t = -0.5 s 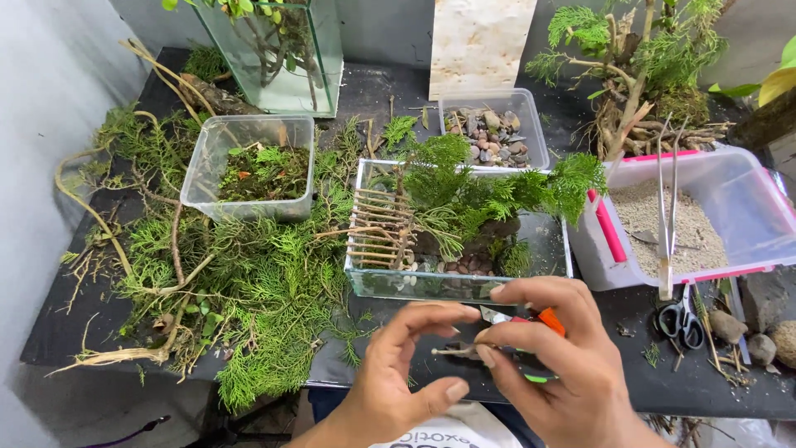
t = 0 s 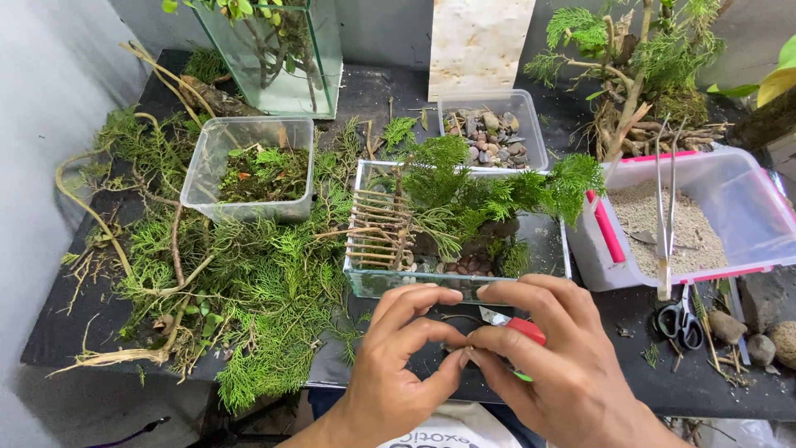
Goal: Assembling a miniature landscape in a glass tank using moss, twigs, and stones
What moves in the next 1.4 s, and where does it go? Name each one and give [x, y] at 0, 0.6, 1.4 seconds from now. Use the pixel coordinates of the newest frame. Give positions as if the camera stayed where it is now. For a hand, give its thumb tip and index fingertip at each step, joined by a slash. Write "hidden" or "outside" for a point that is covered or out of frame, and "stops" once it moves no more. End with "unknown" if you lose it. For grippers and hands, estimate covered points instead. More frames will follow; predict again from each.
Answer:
small twig piece: [465, 352] [472, 333] [468, 256]
left hand: [466, 347]/[463, 343] [466, 338]/[464, 333] [393, 298]/[352, 278]
right hand: [472, 347]/[474, 338] [482, 340]/[475, 331] [485, 236]/[483, 237]

